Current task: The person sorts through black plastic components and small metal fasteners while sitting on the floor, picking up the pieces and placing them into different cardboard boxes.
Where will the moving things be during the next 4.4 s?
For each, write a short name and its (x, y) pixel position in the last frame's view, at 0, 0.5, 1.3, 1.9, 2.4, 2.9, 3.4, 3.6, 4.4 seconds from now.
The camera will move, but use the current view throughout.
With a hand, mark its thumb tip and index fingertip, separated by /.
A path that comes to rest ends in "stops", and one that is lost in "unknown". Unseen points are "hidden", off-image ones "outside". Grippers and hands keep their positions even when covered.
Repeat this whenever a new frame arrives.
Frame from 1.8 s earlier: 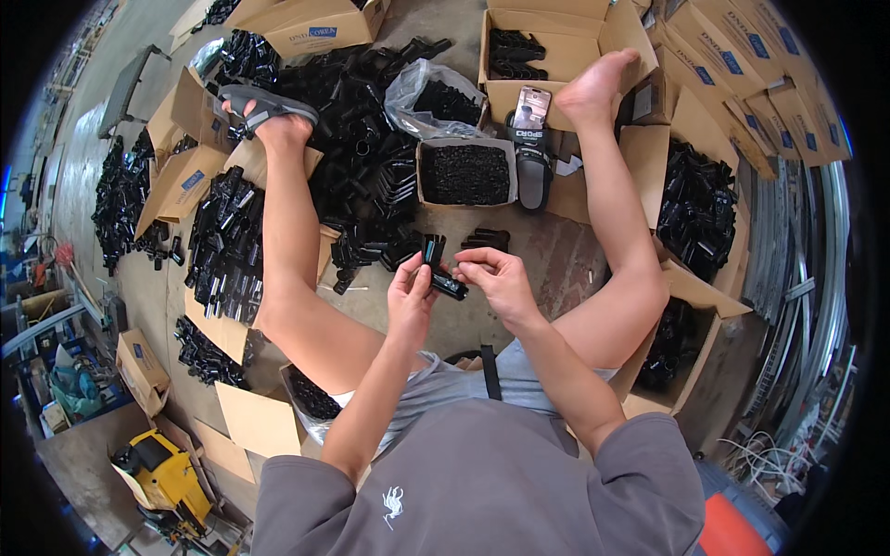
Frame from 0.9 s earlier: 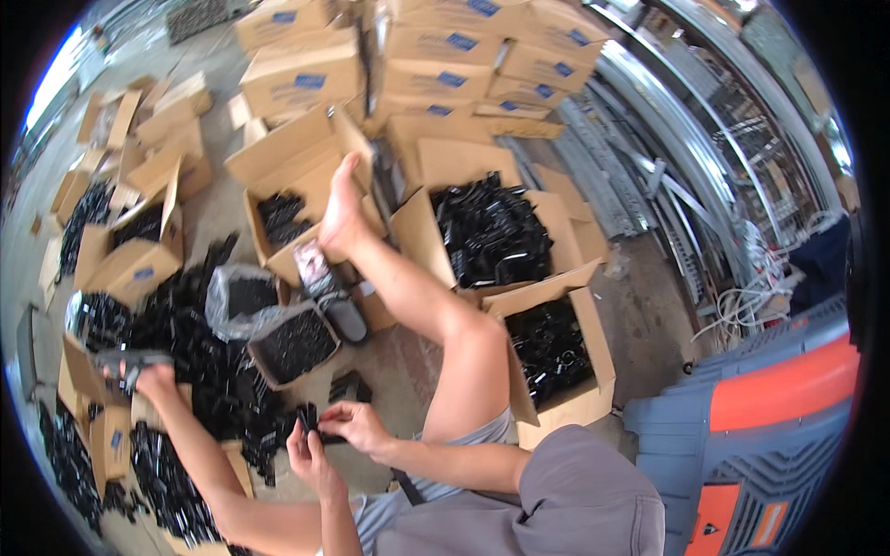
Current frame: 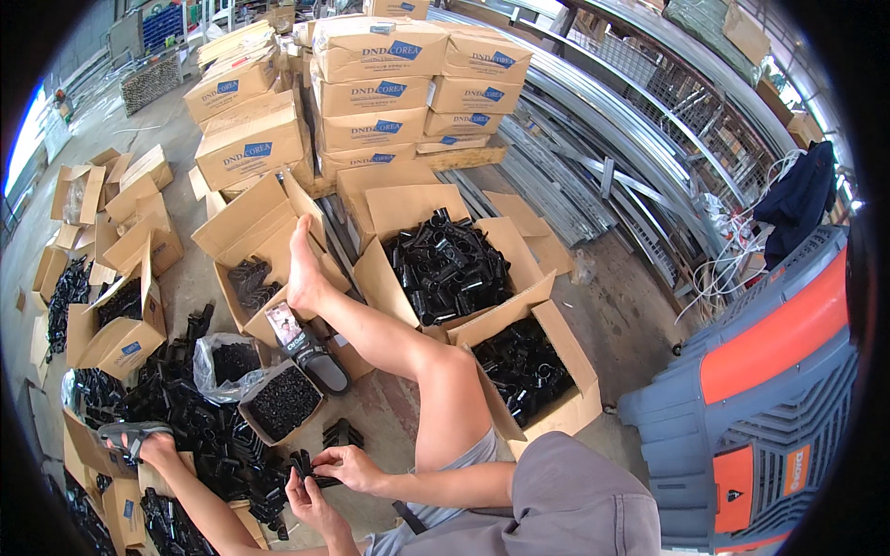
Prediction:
black elbow pipe joint: (307, 468) (305, 467) (306, 472) (308, 474) (319, 476) (315, 473) (312, 472) (312, 473) (272, 465)
left hand: (307, 480)/(295, 467) (306, 480)/(293, 467) (307, 485)/(295, 473) (313, 485)/(301, 474) (318, 484)/(305, 476) (318, 483)/(305, 474) (317, 483)/(304, 475) (317, 483)/(304, 475) (269, 470)/(267, 456)
right hand: (317, 469)/(315, 463) (317, 470)/(316, 464) (318, 474)/(317, 466) (319, 471)/(321, 466) (325, 477)/(325, 471) (324, 477)/(323, 471) (321, 474)/(319, 467) (321, 475)/(319, 466) (278, 468)/(279, 462)

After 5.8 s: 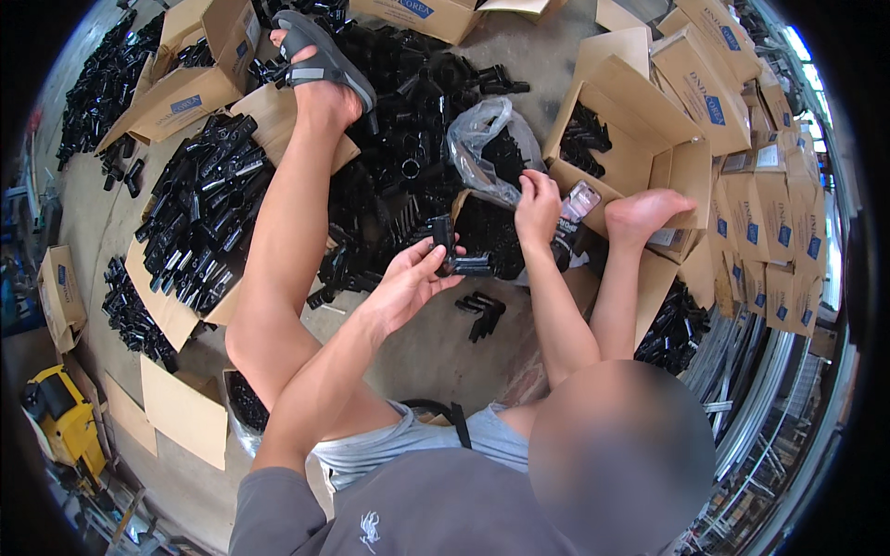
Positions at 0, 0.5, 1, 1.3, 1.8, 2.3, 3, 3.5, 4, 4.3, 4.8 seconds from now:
black elbow pipe joint: (453, 253) (462, 298) (485, 347) (493, 361) (497, 369) (490, 369) (477, 357) (440, 332) (440, 322) stops
left hand: (440, 246)/(454, 237) (440, 296)/(459, 299) (477, 361)/(469, 334) (497, 382)/(479, 351) (508, 390)/(488, 361) (497, 385)/(480, 358) (464, 347)/(464, 333) (431, 323)/(442, 315) (428, 312)/(435, 300) (434, 315)/(437, 298) (442, 325)/(436, 303)
right hand: (526, 177)/(528, 174) (494, 327)/(496, 318) (507, 352)/(510, 345) (513, 365)/(517, 358) (521, 373)/(517, 365) (519, 370)/(512, 362) (487, 359)/(476, 350) (461, 310)/(454, 310) (482, 256)/(486, 250) (489, 252)/(492, 247) (472, 333)/(469, 324)

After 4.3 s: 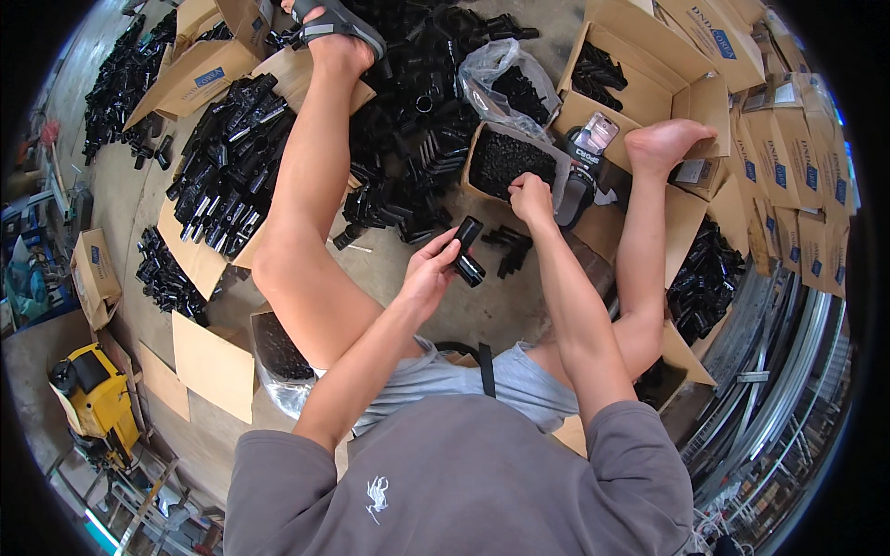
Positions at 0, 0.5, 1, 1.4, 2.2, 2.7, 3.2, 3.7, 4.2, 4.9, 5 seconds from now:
black elbow pipe joint: (466, 250) (467, 252) (481, 264) (484, 267) stops
left hand: (455, 241)/(459, 228) (462, 250)/(457, 229) (477, 269)/(470, 244) (479, 273)/(472, 246) stops
right hand: (512, 188)/(516, 183) (493, 257)/(490, 248) (496, 269)/(497, 260) (495, 270)/(495, 264) (491, 273)/(487, 265) (491, 274)/(492, 268) (491, 272)/(489, 265) (491, 275)/(491, 268) stops

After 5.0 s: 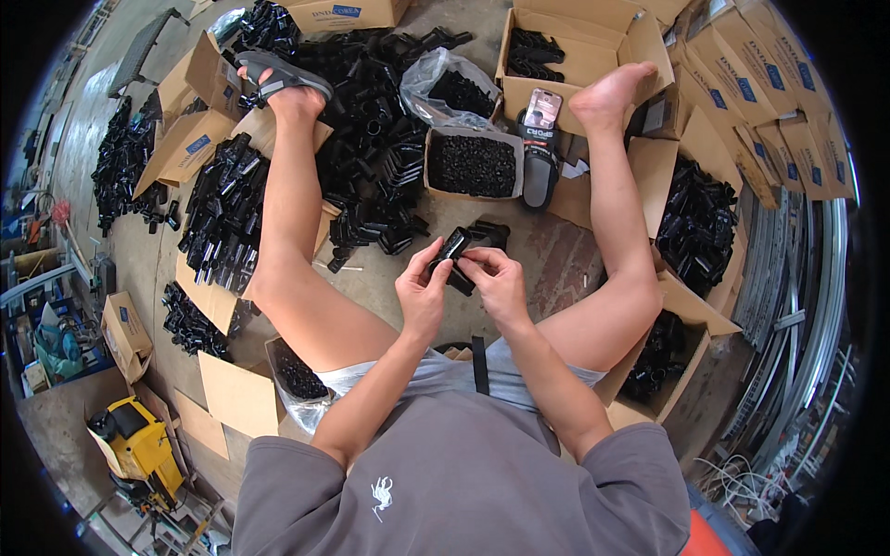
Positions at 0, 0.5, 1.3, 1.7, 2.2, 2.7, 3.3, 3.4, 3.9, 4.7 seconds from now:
black elbow pipe joint: (453, 256) (454, 257) (455, 259) (454, 260) (471, 261) (619, 338) hidden hidden hidden hidden
black pipe joint half: hidden hidden hidden hidden hidden hidden hidden hidden (381, 204) (446, 271)
black pipe joint half: hidden hidden hidden hidden hidden (492, 228) (492, 228) (492, 228) (505, 240) (466, 276)
left hand: (449, 263)/(440, 241) (449, 265)/(442, 243) (451, 266)/(444, 244) (448, 268)/(442, 246) (467, 272)/(463, 249) (551, 303)/(553, 280) (396, 212)/(381, 202) (398, 208)/(386, 198) (385, 201)/(381, 196) (458, 286)/(460, 275)
right hand: (463, 262)/(463, 256) (462, 264)/(459, 261) (461, 264)/(463, 258) (459, 264)/(461, 258) (482, 260)/(484, 246) (639, 322)/(624, 322) (577, 257)/(580, 244) (526, 240)/(528, 228) (516, 247)/(521, 242) (474, 285)/(475, 274)

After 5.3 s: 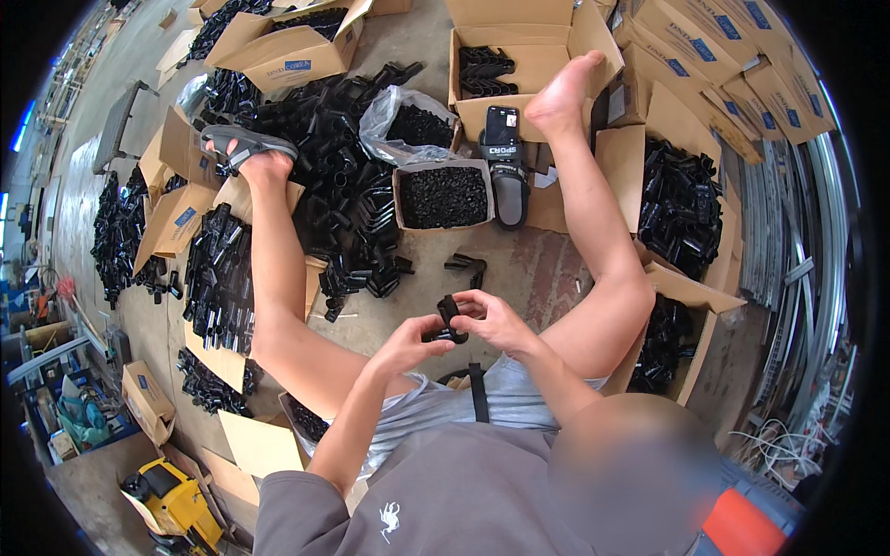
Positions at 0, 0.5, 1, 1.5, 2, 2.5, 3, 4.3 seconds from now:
black pipe joint half: (444, 327) (444, 328) (438, 321) (415, 279) (400, 265) (407, 273) (411, 274) (421, 279)
black pipe joint half: (451, 317) (450, 320) (446, 317) (423, 276) (405, 262) (414, 271) (418, 273) (428, 278)
left hand: (452, 345)/(455, 329) (450, 345)/(452, 331) (438, 333)/(439, 314) (406, 275)/(407, 263) (392, 262)/(390, 252) (401, 269)/(399, 258) (403, 271)/(402, 261) (417, 276)/(415, 265)
right hand: (452, 319)/(453, 306) (447, 322)/(451, 308) (446, 313)/(448, 304) (433, 272)/(435, 267) (427, 152)/(428, 150) (426, 139)/(424, 139) (426, 144)/(426, 138) (487, 128)/(520, 127)

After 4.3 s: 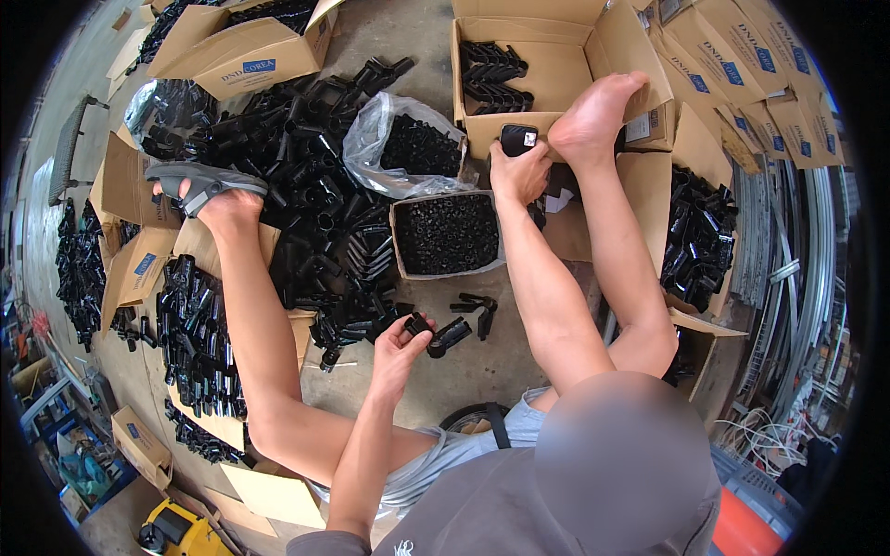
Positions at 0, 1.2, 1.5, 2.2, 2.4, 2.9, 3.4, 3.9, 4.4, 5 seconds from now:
black pipe joint half: (432, 335) (429, 334) (429, 332) (442, 348) (446, 355) (464, 375) (473, 382) (473, 387) (486, 379) (450, 360)
black pipe joint half: (442, 336) (439, 336) (439, 334) (448, 343) (452, 350) (472, 370) (482, 378) (482, 383) (490, 374) (454, 357)
left hand: (429, 333)/(423, 316) (426, 332)/(421, 316) (423, 329)/(420, 315) (412, 353)/(427, 340) (414, 363)/(432, 346) (442, 378)/(441, 355) (466, 394)/(447, 365) (467, 400)/(448, 370) (490, 408)/(474, 375) (434, 353)/(445, 344)
right hand: (498, 146)/(536, 147) (495, 150)/(537, 148) (503, 208)/(535, 198) (486, 358)/(475, 337) (494, 366)/(489, 350) (490, 373)/(493, 357) (502, 376)/(497, 367) (504, 382)/(497, 375) (491, 371)/(479, 368) (450, 355)/(462, 346)

